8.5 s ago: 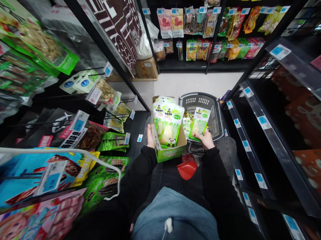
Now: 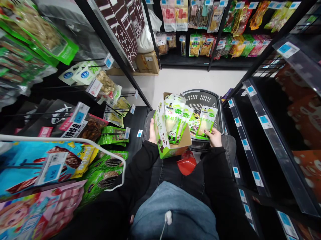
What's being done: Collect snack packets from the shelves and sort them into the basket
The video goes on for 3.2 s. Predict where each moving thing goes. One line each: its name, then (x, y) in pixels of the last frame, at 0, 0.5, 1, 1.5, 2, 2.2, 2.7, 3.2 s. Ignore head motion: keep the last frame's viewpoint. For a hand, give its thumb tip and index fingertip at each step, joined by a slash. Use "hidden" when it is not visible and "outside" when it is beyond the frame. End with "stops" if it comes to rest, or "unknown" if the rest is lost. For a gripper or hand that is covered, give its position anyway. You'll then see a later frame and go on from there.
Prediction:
green and white snack packet: (180, 124) (180, 124) (180, 124) (180, 119) (181, 118) (214, 117) (208, 127) (210, 126)
right hand: (204, 131)/(206, 127) (209, 130)/(208, 130) (204, 125)/(203, 124) (180, 127)/(185, 120) (185, 123)/(185, 125) (217, 118)/(215, 114) (209, 127)/(209, 125) (210, 128)/(211, 126)

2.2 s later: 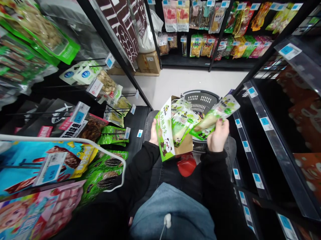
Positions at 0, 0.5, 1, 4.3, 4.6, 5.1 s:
green and white snack packet: (215, 118) (208, 128) (210, 127) (210, 130) (209, 130) hidden
right hand: (218, 120)/(216, 116) (209, 128)/(209, 126) (211, 129)/(211, 127) (207, 131)/(209, 130) (206, 128)/(207, 127) (188, 124)/(189, 123)

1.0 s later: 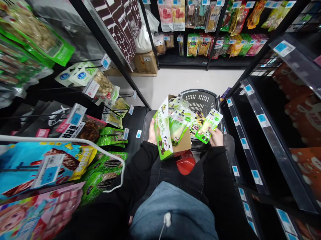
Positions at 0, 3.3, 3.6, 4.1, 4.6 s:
right hand: (209, 128)/(209, 126) (205, 130)/(207, 129) (204, 127)/(205, 126) (186, 123)/(187, 122) (179, 128)/(181, 134)

